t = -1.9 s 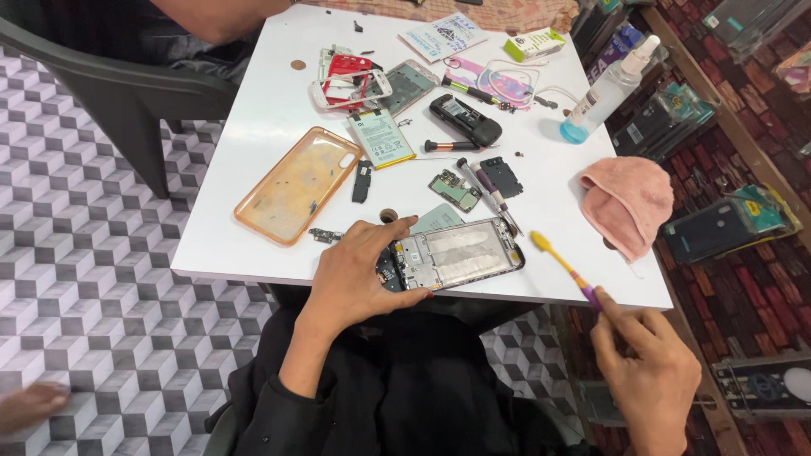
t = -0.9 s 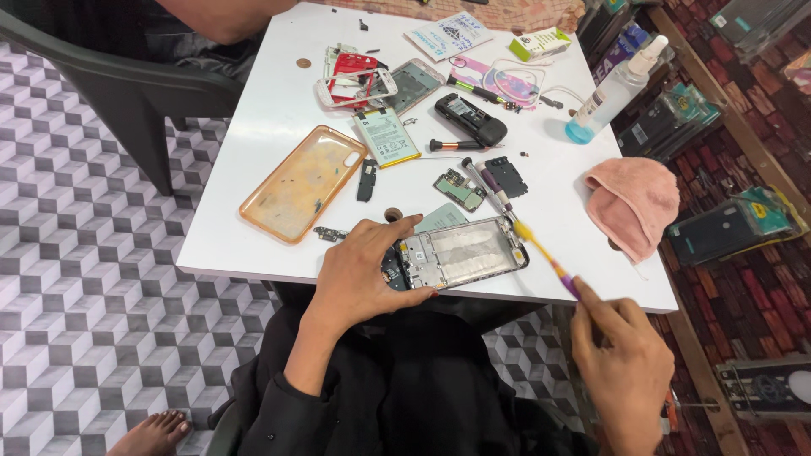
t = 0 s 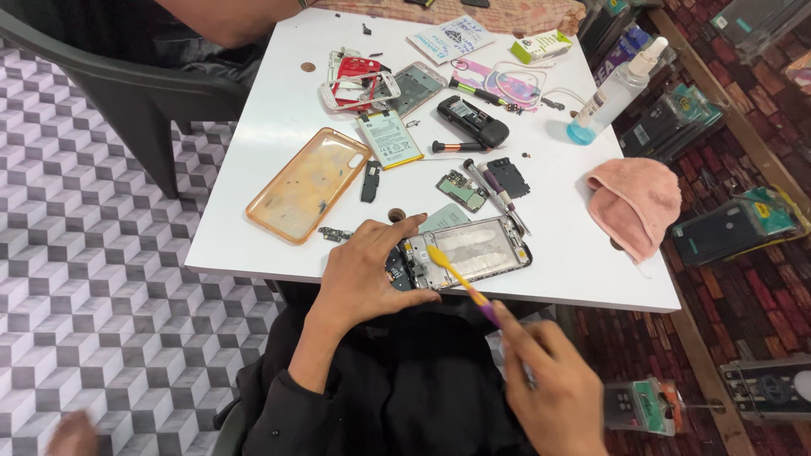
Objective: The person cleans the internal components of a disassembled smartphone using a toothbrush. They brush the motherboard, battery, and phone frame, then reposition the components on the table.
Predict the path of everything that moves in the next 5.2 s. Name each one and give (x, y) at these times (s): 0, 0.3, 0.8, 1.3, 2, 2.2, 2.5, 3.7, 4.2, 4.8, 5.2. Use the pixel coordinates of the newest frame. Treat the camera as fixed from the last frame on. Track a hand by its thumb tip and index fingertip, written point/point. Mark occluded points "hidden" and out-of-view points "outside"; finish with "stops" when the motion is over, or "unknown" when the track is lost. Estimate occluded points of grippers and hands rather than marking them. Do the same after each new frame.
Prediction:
yellow and purple toothbrush: (480, 301) (464, 288) (450, 288) (471, 284) (476, 304) (498, 331) (495, 326) (453, 324) (458, 303) (471, 290) (469, 331)
left hand: (434, 300)/(420, 215) (434, 302)/(420, 213) (434, 305)/(418, 204) stops
right hand: (506, 341)/(500, 308) (482, 322)/(475, 286) (473, 321)/(461, 285) (488, 318)/(480, 281) (496, 342)/(488, 302) (512, 365)/(505, 325) (512, 368)/(505, 329) (474, 362)/(467, 321) (473, 337)/(467, 301) (484, 332)/(477, 297) (501, 363)/(491, 324)

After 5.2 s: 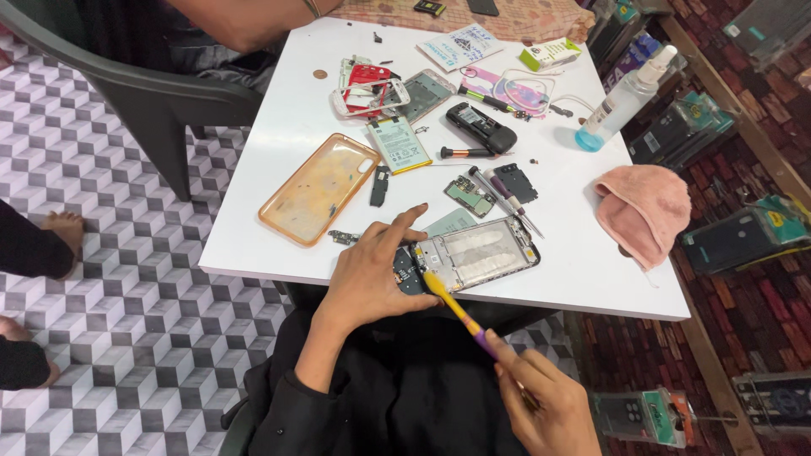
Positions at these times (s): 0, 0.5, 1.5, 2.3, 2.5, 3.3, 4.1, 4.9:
yellow and purple toothbrush: (478, 333) (542, 333) (552, 317) (492, 344) (486, 307) (527, 282) (447, 336) (472, 333)
gray metal phone frame with black rim: (475, 255) (478, 239) (454, 223) (458, 227) (463, 245) stops
left hand: (439, 305)/(424, 207) (425, 252)/(416, 239) (388, 233)/(384, 184) (392, 262)/(391, 212) (403, 271)/(407, 223) (412, 290)/(421, 216) stops
right hand: (510, 365)/(500, 325) (555, 375)/(561, 346) (547, 361)/(564, 327) (498, 377)/(507, 350) (491, 344)/(500, 312) (521, 323)/(531, 288) (467, 379)/(458, 334) (485, 379)/(480, 343)

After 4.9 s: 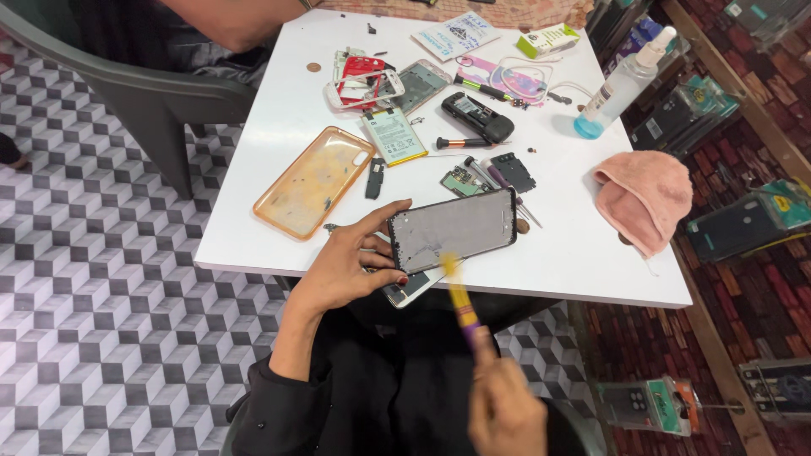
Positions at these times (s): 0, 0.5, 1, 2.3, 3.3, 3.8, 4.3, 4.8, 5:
yellow and purple toothbrush: (469, 324) (436, 310) (479, 289) (534, 276) (525, 273) (522, 265) (528, 263) (536, 304) (510, 310)
gray metal phone frame with black rim: (452, 232) (454, 232) (453, 234) (451, 233) (452, 232) (455, 232) (455, 234) (427, 206) (403, 188)
left hand: (402, 283)/(411, 204) (401, 283)/(411, 203) (401, 283)/(410, 203) (404, 282)/(409, 204) (404, 284)/(410, 205) (408, 284)/(414, 207) (408, 284)/(413, 208) (397, 259)/(382, 186) (388, 241)/(360, 184)
right hand: (482, 370)/(477, 334) (459, 352)/(453, 311) (490, 335)/(490, 290) (541, 320)/(545, 279) (522, 316)/(531, 281) (517, 306)/(527, 266) (526, 308)/(537, 271) (544, 346)/(542, 321) (515, 336)/(519, 325)

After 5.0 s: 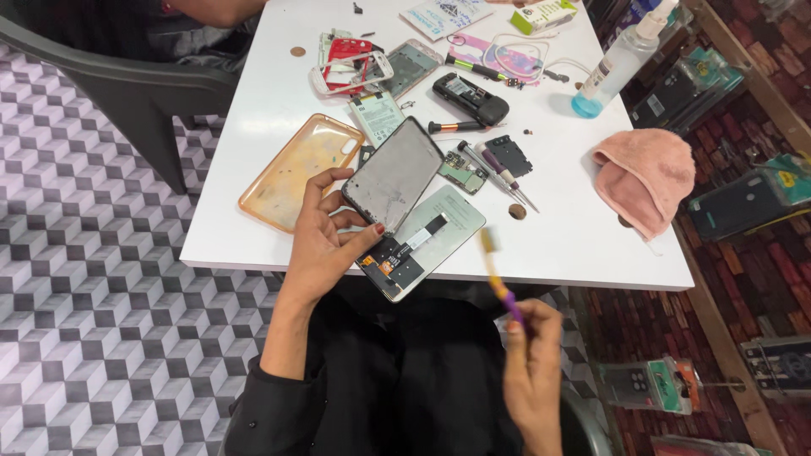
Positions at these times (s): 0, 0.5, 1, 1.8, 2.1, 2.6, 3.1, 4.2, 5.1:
yellow and purple toothbrush: (507, 298) (373, 269) (564, 224) (604, 214) (606, 210) (616, 215) (596, 241) (610, 265) (599, 196)
gray metal phone frame with black rim: (394, 175) (398, 184) (470, 161) (490, 160) (483, 163) (480, 167) (489, 141) (510, 135) (457, 196)
phone display panel with flex cable: (422, 243) (422, 243) (402, 244) (440, 231) (445, 230) (456, 233) (449, 227) (448, 231) (442, 249)
left hand: (381, 230)/(350, 171) (381, 241)/(371, 199) (415, 256)/(410, 202) (443, 241)/(448, 197) (457, 249)/(443, 190) (466, 239)/(454, 195) (460, 223)/(468, 219) (447, 219)/(450, 209) (443, 218)/(448, 218)
right hand: (513, 323)/(516, 312) (397, 252)/(401, 214) (532, 196)/(524, 184) (556, 189)/(538, 187) (555, 189)/(534, 184) (557, 191)/(535, 187) (512, 213)/(512, 195) (534, 233)/(533, 214) (554, 204)/(604, 174)

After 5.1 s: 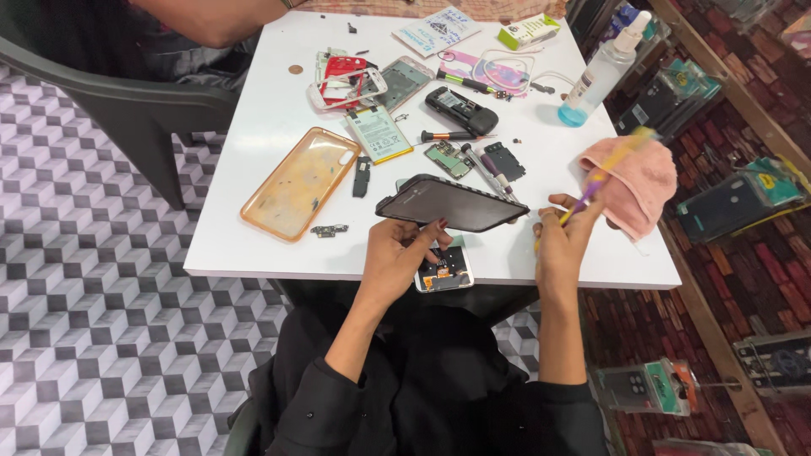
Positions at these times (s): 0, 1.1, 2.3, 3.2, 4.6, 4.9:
yellow and purple toothbrush: (587, 199) (550, 190) stops
gray metal phone frame with black rim: (452, 203) (464, 219) (477, 209) (478, 207) (501, 208) (500, 207)
phone display panel with flex cable: (438, 250) (419, 214) stops
left hand: (440, 224)/(444, 224) (437, 240)/(439, 198) (443, 247)/(450, 246) (446, 255)/(457, 243) (441, 273)/(453, 254) (440, 276)/(453, 255)
right hand: (546, 209)/(592, 179) (512, 213)/(497, 193) (485, 210)/(504, 198) (490, 209)/(512, 198) (504, 209)/(534, 208) (503, 209)/(532, 208)

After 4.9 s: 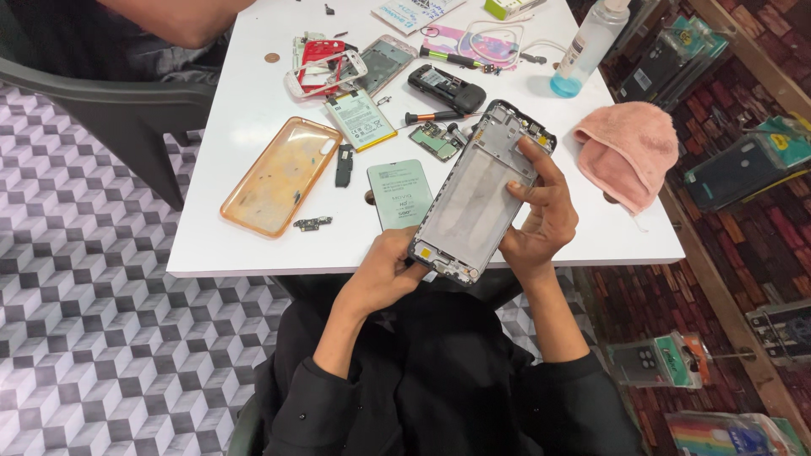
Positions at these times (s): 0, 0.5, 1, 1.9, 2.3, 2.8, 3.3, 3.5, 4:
gray metal phone frame with black rim: (483, 191) (483, 193) (482, 189) (431, 209) (426, 216) (404, 201) (401, 202) stops
phone display panel with flex cable: (403, 208) (403, 206) (405, 202) (387, 195) (387, 195) (425, 262) (414, 267) stops
left hand: (425, 266)/(438, 244) (428, 273)/(443, 244) (438, 276)/(438, 212) (422, 238)/(418, 227) (437, 283)/(434, 249) (414, 254)/(402, 230) (412, 258)/(404, 236) (412, 261)/(404, 236) (414, 266)/(405, 242)
right hand: (485, 193)/(514, 191) (479, 196)/(513, 193) (489, 195)/(511, 187) (462, 206)/(443, 178) (456, 209)/(438, 191) (453, 254)/(453, 236) (436, 259)/(454, 249) (437, 259)/(442, 253) (442, 260)/(448, 249)

